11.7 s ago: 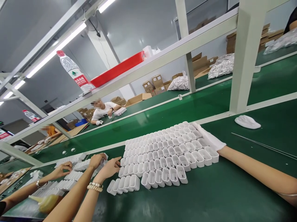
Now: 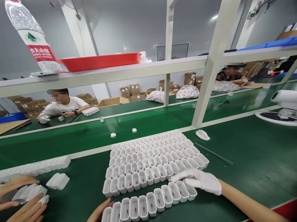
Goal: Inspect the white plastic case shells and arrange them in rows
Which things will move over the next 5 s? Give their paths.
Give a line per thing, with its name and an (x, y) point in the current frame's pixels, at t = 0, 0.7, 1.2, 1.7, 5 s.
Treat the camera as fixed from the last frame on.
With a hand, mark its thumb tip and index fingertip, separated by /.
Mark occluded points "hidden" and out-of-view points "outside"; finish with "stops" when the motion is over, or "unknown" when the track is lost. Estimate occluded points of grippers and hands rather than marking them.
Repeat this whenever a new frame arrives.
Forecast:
white plastic case shell: (107, 215) (107, 215) (105, 211) (135, 207) (152, 123)
white insert with circuit board: (134, 130) (139, 128) (136, 128) (143, 183) hidden
right hand: (184, 183)/(172, 183) (135, 130)/(136, 129) (133, 133)/(136, 133) (148, 205)/(140, 199) unknown

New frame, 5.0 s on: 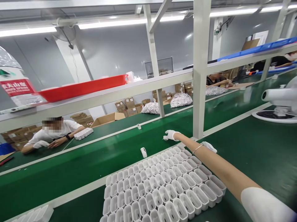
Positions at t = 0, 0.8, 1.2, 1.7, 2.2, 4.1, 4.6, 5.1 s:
white insert with circuit board: hidden (160, 135) outside outside outside outside outside outside

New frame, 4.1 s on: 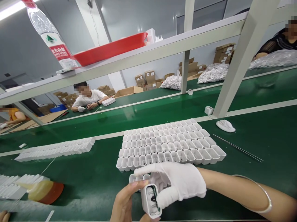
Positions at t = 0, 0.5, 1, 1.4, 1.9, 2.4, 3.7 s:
white plastic case shell: hidden (154, 200) (155, 198) (156, 213) (159, 215) (163, 217) (159, 213)
white insert with circuit board: (153, 199) (158, 198) (160, 193) (157, 212) (161, 213) (165, 216) (161, 208)
right hand: outside/(132, 177) outside/(138, 182) (158, 218)/(138, 190) (157, 205)/(143, 192) (156, 205)/(140, 194) (156, 213)/(140, 200) (154, 207)/(142, 195)

